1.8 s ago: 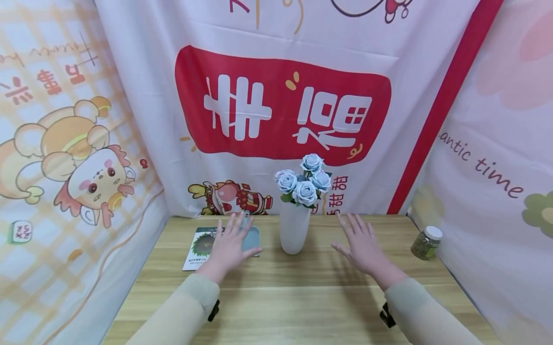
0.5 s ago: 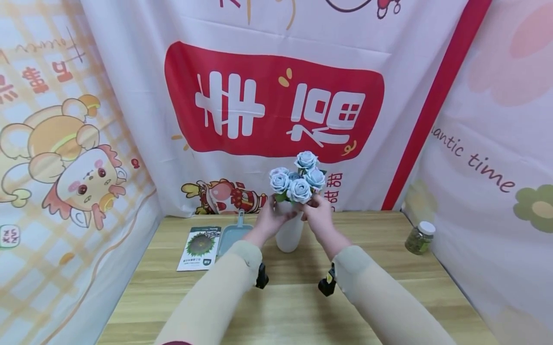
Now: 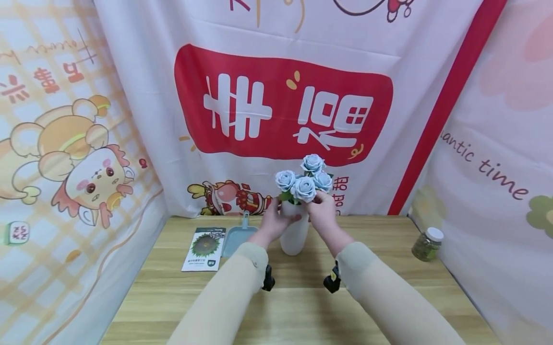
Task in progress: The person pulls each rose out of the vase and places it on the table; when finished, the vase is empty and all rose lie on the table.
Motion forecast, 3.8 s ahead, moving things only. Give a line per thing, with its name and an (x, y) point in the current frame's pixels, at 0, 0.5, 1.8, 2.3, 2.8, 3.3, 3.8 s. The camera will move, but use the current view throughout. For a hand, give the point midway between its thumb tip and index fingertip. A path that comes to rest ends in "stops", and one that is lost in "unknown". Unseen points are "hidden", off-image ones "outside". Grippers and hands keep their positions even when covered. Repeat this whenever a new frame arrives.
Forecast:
pale blue rose: (303, 189) (326, 172) (330, 176) (332, 173) (334, 169) (351, 155) (412, 140)
right hand: (298, 195) (315, 183) (303, 182) (309, 174) (308, 180) (323, 168) (381, 154)

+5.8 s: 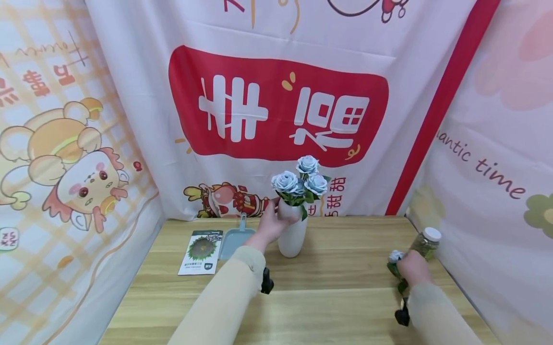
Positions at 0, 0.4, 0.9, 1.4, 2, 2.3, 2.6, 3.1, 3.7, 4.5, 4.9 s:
pale blue rose: (316, 184) (316, 184) (316, 184) (314, 180) (336, 161) (357, 147) (389, 146) (380, 189) (371, 232) (373, 255) (373, 256)
right hand: (400, 266) (334, 207) (308, 198) (309, 189) (321, 167) (341, 155) (368, 153) (370, 203) (367, 243) (372, 267) (373, 266)

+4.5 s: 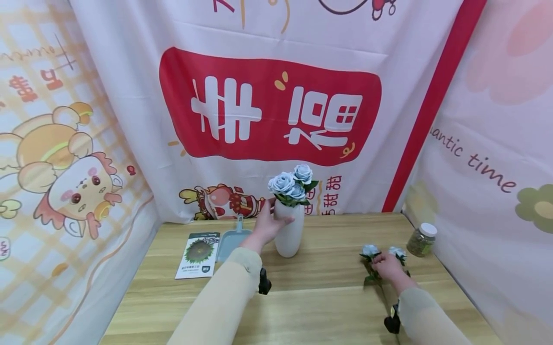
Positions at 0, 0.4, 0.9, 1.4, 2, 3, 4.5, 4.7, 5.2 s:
pale blue rose: (283, 183) (283, 183) (283, 183) (283, 183) (282, 187) (328, 133) (335, 250) (331, 256) (330, 256)
right hand: (369, 264) (370, 263) (330, 219) (288, 199) (280, 196) (317, 142) (336, 262) (336, 264) (322, 228)

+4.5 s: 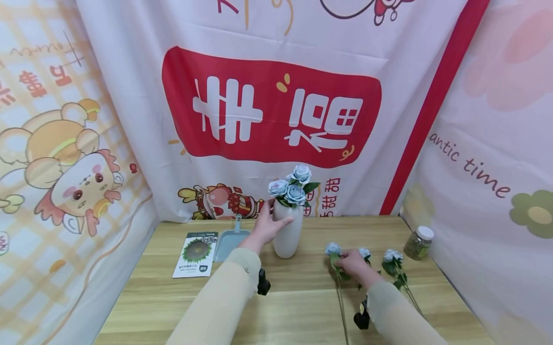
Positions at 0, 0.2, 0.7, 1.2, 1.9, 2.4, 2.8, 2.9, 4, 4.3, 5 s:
pale blue rose: (301, 174) (301, 174) (301, 174) (301, 174) (297, 178) (300, 185) (316, 166) (322, 158) (327, 209) (313, 236) (310, 255)
right hand: (333, 263) (334, 265) (320, 229) (303, 191) (295, 190) (295, 192) (308, 175) (313, 168) (323, 224) (312, 248) (308, 273)

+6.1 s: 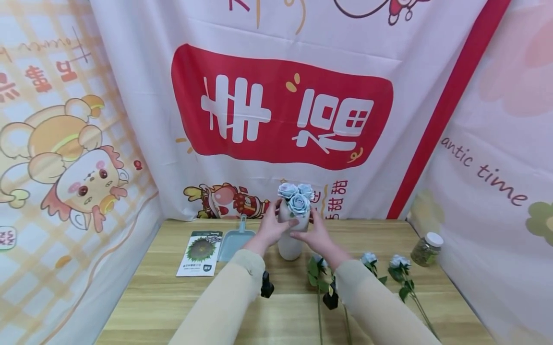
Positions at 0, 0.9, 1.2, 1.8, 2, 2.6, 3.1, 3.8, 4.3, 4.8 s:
pale blue rose: (299, 205) (299, 205) (299, 205) (307, 196) (307, 197) (302, 197) (299, 194) (293, 182) (288, 174) (291, 176)
left hand: (286, 207) (285, 208) (290, 211) (301, 206) (300, 204) (292, 201) (294, 199) (289, 185) stops

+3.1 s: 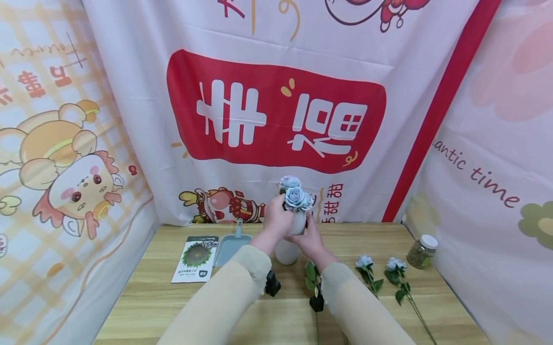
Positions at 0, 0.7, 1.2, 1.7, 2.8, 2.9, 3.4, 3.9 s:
pale blue rose: (295, 197) (288, 185) (284, 178) (286, 179) (285, 151) (282, 150) (270, 148) (254, 210)
left hand: (289, 202) (285, 189) (285, 188) (285, 186) (288, 160) (285, 158) (278, 163) (257, 224)

